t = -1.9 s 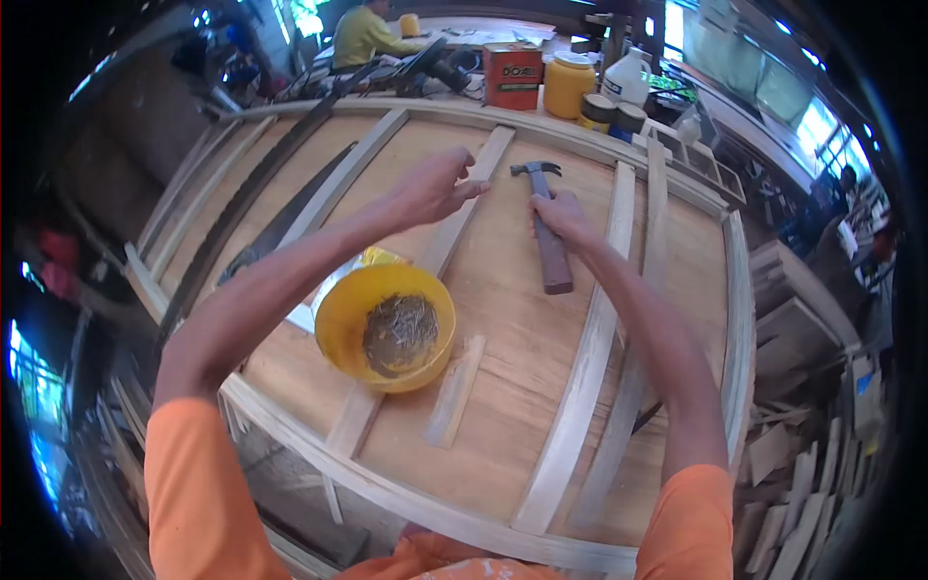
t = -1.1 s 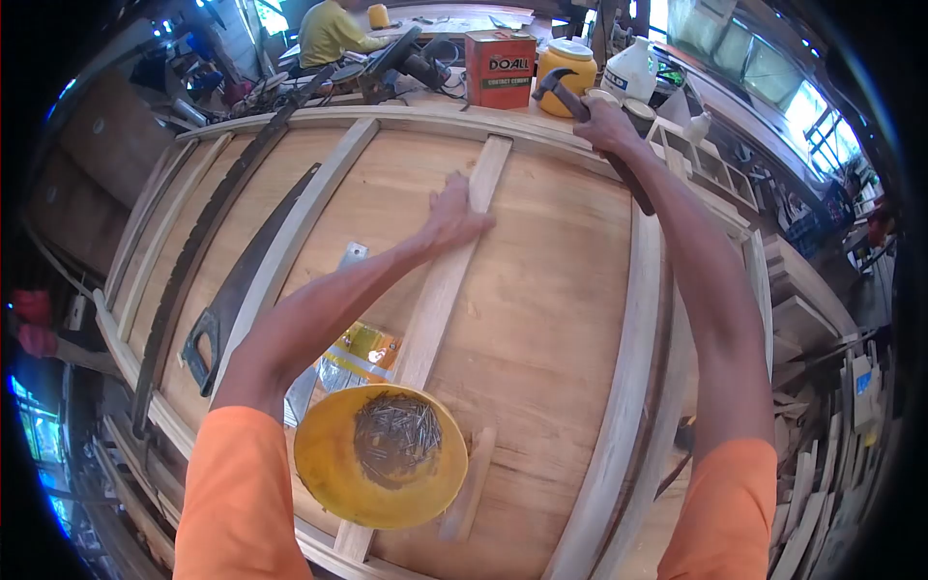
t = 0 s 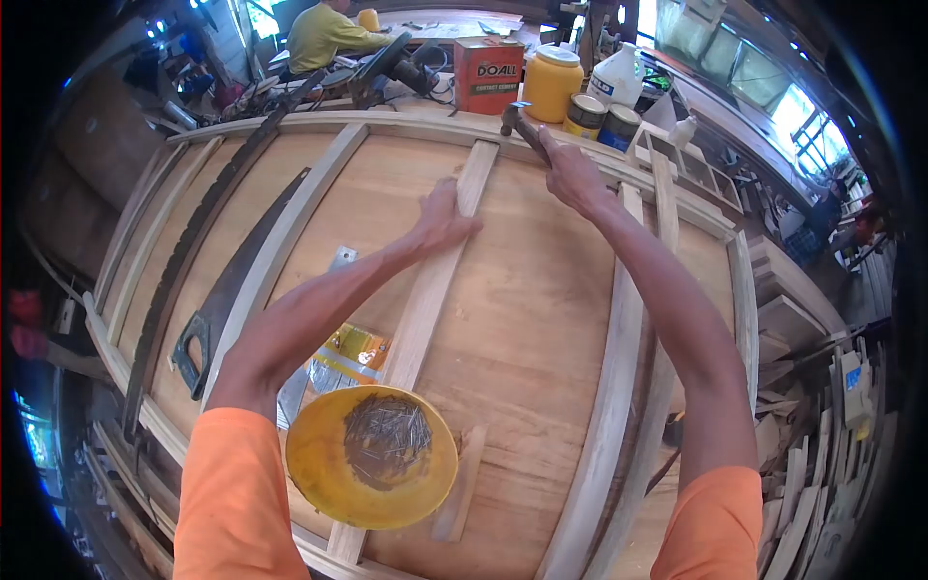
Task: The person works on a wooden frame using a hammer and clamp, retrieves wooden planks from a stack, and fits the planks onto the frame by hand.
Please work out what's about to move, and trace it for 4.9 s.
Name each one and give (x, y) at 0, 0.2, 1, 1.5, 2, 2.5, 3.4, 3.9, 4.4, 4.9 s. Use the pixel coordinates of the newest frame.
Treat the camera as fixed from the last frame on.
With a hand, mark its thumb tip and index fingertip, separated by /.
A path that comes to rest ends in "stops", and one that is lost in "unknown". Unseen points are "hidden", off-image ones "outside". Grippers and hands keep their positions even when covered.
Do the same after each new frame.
claw hammer with wooden handle: (558, 159) (576, 141) (568, 130) (592, 148) hidden hidden (595, 446) hidden hidden hidden
left hand: (478, 217)/(465, 189) (478, 220)/(466, 189) (474, 216)/(461, 187) (481, 221)/(452, 188) (157, 478)/(143, 392) (132, 545)/(120, 515) unknown
right hand: (555, 160)/(545, 120) (567, 130)/(569, 84) (553, 132)/(550, 128) (552, 108)/(557, 98) (721, 301)/(723, 294) (696, 489)/(706, 416) (539, 426)/(553, 414) (127, 555)/(125, 538) (116, 488)/(119, 480) (115, 485)/(117, 474)

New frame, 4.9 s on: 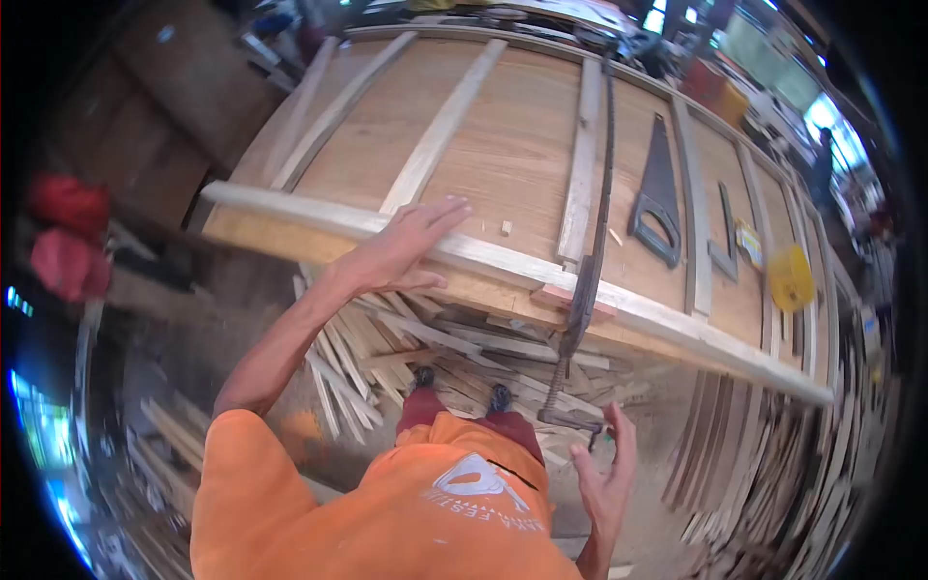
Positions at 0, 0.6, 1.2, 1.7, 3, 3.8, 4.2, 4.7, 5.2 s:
long metal bar clamp: (602, 225) (602, 238) (606, 237) (600, 236) (588, 177) (586, 197) (592, 211) (593, 215) (610, 234)
left hand: (441, 279)/(466, 207) (449, 258)/(451, 228) (451, 257)/(453, 225) (454, 260)/(453, 227) (436, 248)/(433, 231) (444, 253)/(442, 226) (447, 256)/(448, 222) stops
right hand: (579, 441)/(614, 404) (529, 397)/(597, 395) (537, 396)/(556, 409) (555, 395)/(507, 376) (483, 383)/(549, 394) (482, 396)/(524, 400) (557, 422)/(540, 383) (567, 394)/(572, 413) (605, 408)/(588, 431)

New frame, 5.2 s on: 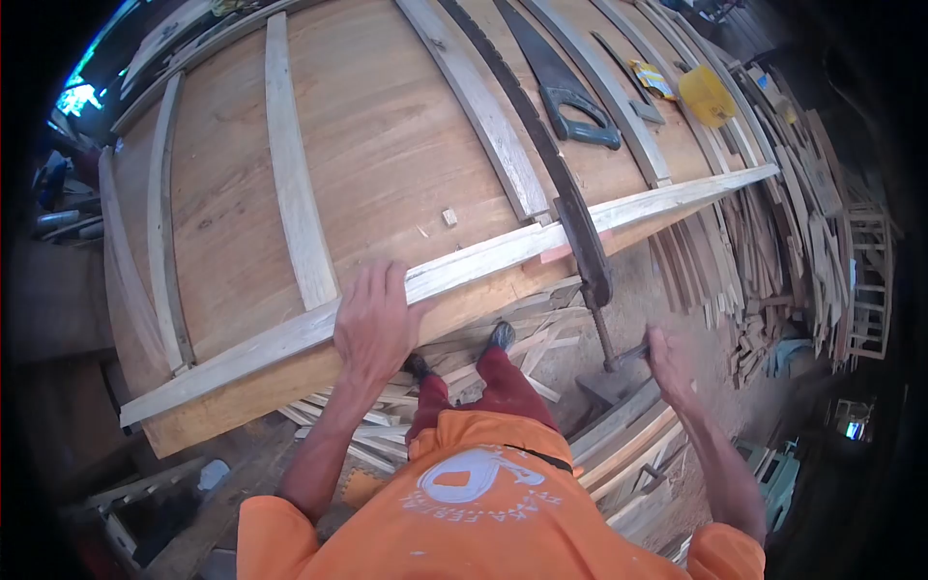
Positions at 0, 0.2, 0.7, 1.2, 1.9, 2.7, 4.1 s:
long metal bar clamp: (548, 152) (541, 151) (536, 129) (546, 128) (524, 96) (537, 133) (541, 138)
left hand: (429, 302)/(403, 265) (430, 299)/(403, 261) (424, 308)/(392, 279) (417, 304)/(387, 281) (407, 298)/(386, 270) (421, 301)/(396, 265) (431, 302)/(402, 269)
right hand: (650, 323)/(646, 348) (610, 327)/(604, 344) (613, 364)/(588, 345) (604, 365)/(598, 359) (628, 340)/(577, 367) (572, 379)/(621, 346) (642, 351)/(624, 337)

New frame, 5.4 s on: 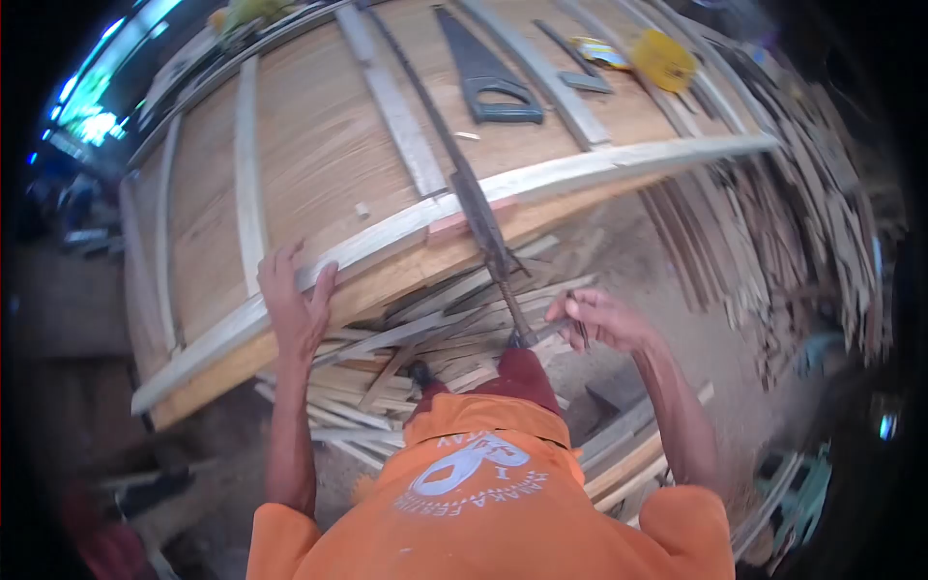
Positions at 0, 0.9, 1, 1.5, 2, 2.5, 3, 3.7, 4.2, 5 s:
long metal bar clamp: (447, 142) (508, 120) (499, 120) (467, 119) (501, 117) (510, 116) (516, 111) (488, 115) (488, 116) (476, 113)
left hand: (332, 259)/(308, 238) (519, 207)/(492, 159) (516, 211)/(494, 158) (502, 199)/(471, 157) (499, 200)/(464, 156) (499, 202)/(485, 158) (518, 208)/(495, 164) (494, 194)/(491, 169) (489, 195)/(488, 172) (512, 213)/(498, 175)
right hand: (567, 301)/(552, 314) (534, 293)/(522, 329) (520, 307)/(515, 331) (514, 310)/(479, 332) (592, 329)/(585, 328) (532, 369)/(520, 348) (507, 373)/(501, 356) (474, 390)/(476, 375) (479, 385)/(481, 370) (594, 224)/(571, 242)

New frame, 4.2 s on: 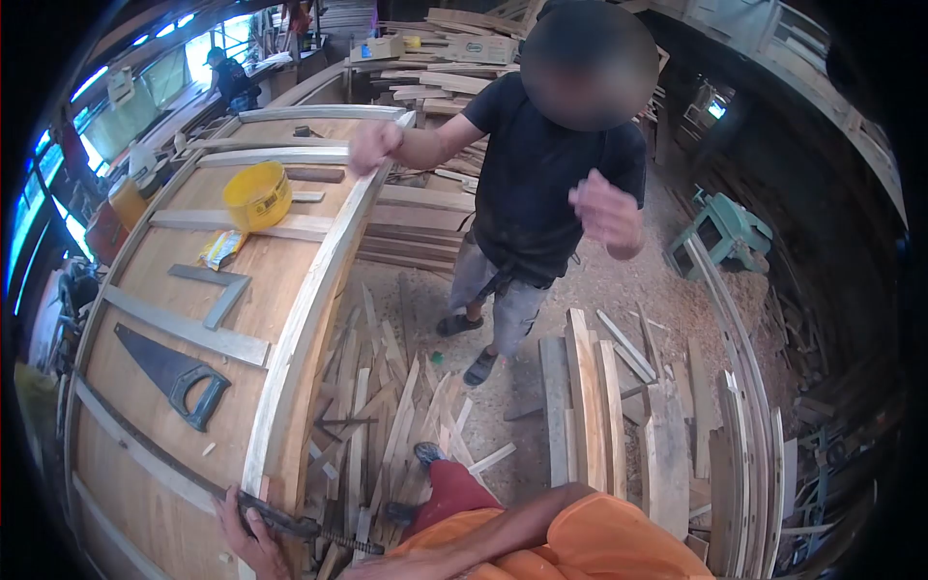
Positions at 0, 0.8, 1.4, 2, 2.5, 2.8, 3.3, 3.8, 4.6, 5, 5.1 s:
long metal bar clamp: (188, 471) (184, 472) (165, 445) (185, 460) (191, 478) (193, 506) (262, 529) (184, 462) (181, 470) (185, 478) (187, 478)
left hand: (246, 507)/(232, 488) (265, 506)/(237, 486) (256, 505)/(219, 482) (257, 500)/(213, 485) (250, 489)/(217, 493) (255, 512)/(204, 514) (259, 516)/(240, 508) (264, 504)/(218, 491) (262, 510)/(211, 492) (262, 506)/(210, 493) (257, 506)/(204, 495)
right hand: outside (271, 525)/(283, 532) unknown

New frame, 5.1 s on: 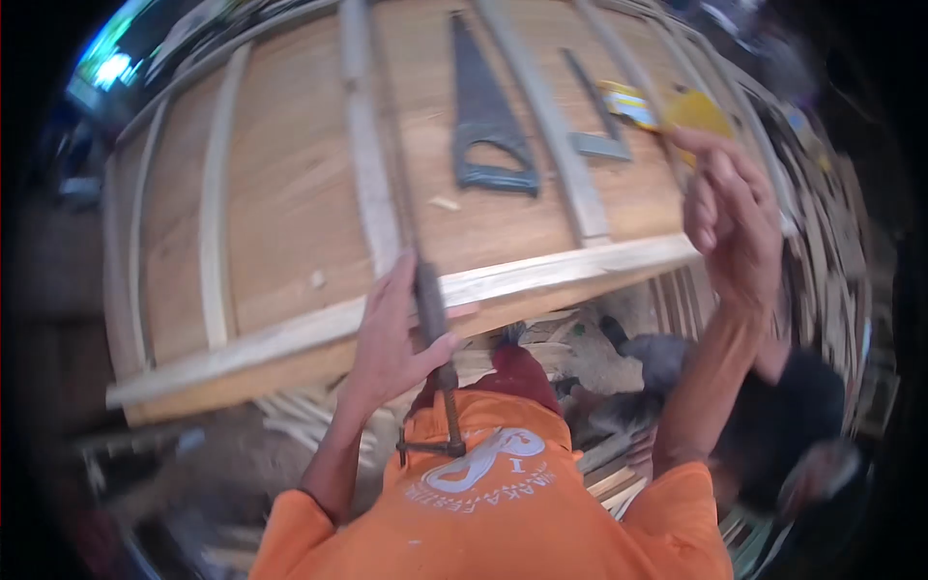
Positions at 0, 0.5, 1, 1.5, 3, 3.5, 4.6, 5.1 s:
long metal bar clamp: (410, 217) (406, 220) (404, 225) (406, 217) (410, 221) (419, 281) (389, 260) (350, 252)
left hand: (447, 331)/(405, 250) (378, 339)/(358, 321) (454, 352)/(419, 346) (457, 350)/(425, 347) (351, 410)/(347, 385) (402, 365)/(381, 310) (440, 432)/(453, 431) (380, 364)/(372, 352)
right hand: (711, 156)/(662, 130) (477, 422)/(438, 403) (446, 443)/(437, 438) (501, 436)/(489, 421) (454, 413)/(440, 419) (434, 501)/(432, 492) (424, 385)/(424, 373) (404, 387)/(424, 376)

